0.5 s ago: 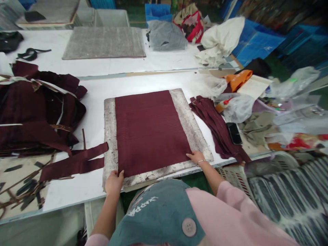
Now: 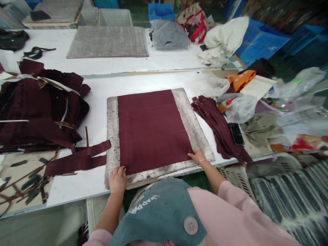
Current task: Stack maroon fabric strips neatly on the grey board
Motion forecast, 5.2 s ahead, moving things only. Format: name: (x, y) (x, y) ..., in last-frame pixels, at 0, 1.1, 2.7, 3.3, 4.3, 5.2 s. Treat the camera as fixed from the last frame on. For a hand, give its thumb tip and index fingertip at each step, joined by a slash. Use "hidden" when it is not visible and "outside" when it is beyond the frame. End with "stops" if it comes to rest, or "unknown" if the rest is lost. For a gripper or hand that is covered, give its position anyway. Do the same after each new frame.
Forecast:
maroon fabric strip: (77, 165) (77, 165) (76, 166) (85, 169) (78, 170) (93, 166)
left hand: (125, 169)/(125, 167) (131, 177)/(126, 169) (83, 165)/(87, 166) (83, 170)/(87, 170) (84, 173)/(90, 170) (75, 167)/(81, 164)
right hand: (188, 154)/(191, 157) (176, 169)/(174, 157) (175, 162)/(175, 158) (106, 165)/(105, 151) (94, 165)/(106, 164) (97, 161)/(101, 162)

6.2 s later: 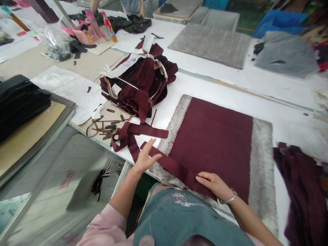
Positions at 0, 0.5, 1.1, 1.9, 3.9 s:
maroon fabric strip: (179, 172) (204, 196) (202, 191) (201, 185) (201, 185)
left hand: (161, 157)/(156, 142) (177, 184)/(174, 184) (173, 172)/(169, 169) (171, 164)/(166, 165) (168, 163)/(164, 164)
right hand: (196, 178)/(197, 184) (234, 199)/(233, 201) (242, 213)/(240, 209) (242, 203)/(243, 205) unknown

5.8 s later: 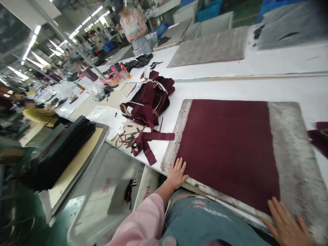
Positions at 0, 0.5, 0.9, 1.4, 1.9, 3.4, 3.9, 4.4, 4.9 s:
maroon fabric strip: (139, 143) (139, 143) (139, 142) (167, 148) (182, 162) (194, 160) (233, 164) (243, 175) (262, 200)
left hand: (190, 177)/(187, 163) (150, 145)/(148, 142) (138, 137)/(138, 136) (165, 149)/(167, 151) (158, 146)/(167, 149) (177, 124)/(179, 122) (232, 176)/(239, 176) (239, 201)/(237, 193) (206, 164)/(211, 164)

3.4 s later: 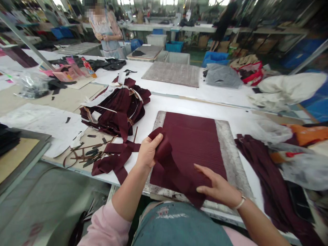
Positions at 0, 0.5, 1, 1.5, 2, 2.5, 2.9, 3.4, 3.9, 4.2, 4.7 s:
maroon fabric strip: (173, 171) (210, 171) (219, 181) (237, 202) (219, 188) (193, 203) (184, 193) (184, 190) (189, 191) (187, 190) (184, 190)
left hand: (162, 136)/(163, 134) (216, 182)/(217, 180) (219, 202)/(215, 195) (189, 174)/(194, 173) (182, 172)/(184, 169) (165, 202)/(162, 205) (159, 179)/(155, 178) unknown
right hand: (199, 188)/(195, 167) (226, 172)/(220, 167) (263, 179)/(256, 166) outside (280, 212)/(286, 207) (244, 208)/(241, 205) (229, 203)/(232, 212) (228, 200)/(230, 210) stops

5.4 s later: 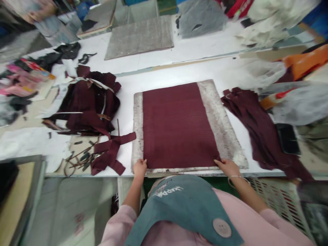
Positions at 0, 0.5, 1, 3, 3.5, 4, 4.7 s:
maroon fabric strip: hidden hidden hidden (94, 167) (94, 167) (96, 167) (107, 136)

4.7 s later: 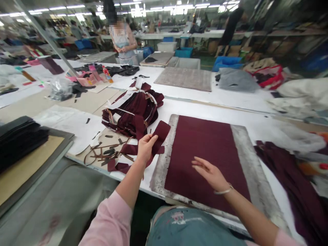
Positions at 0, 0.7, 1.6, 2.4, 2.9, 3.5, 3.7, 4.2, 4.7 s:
maroon fabric strip: (120, 166) (123, 166) (106, 163) (172, 179) (197, 187) (217, 191) (241, 192) (243, 184) (246, 185)
maroon fabric strip: (156, 141) (175, 157) hidden (158, 138) stops
left hand: (156, 137)/(156, 137) (149, 161)/(147, 155) (99, 165)/(102, 163) (151, 163)/(152, 154) (181, 171)/(174, 160) (190, 168)/(188, 167) (205, 174)/(202, 170) (230, 196)/(225, 189) (215, 195)/(215, 190)
right hand: (196, 168)/(193, 159) (186, 151)/(189, 151) unknown

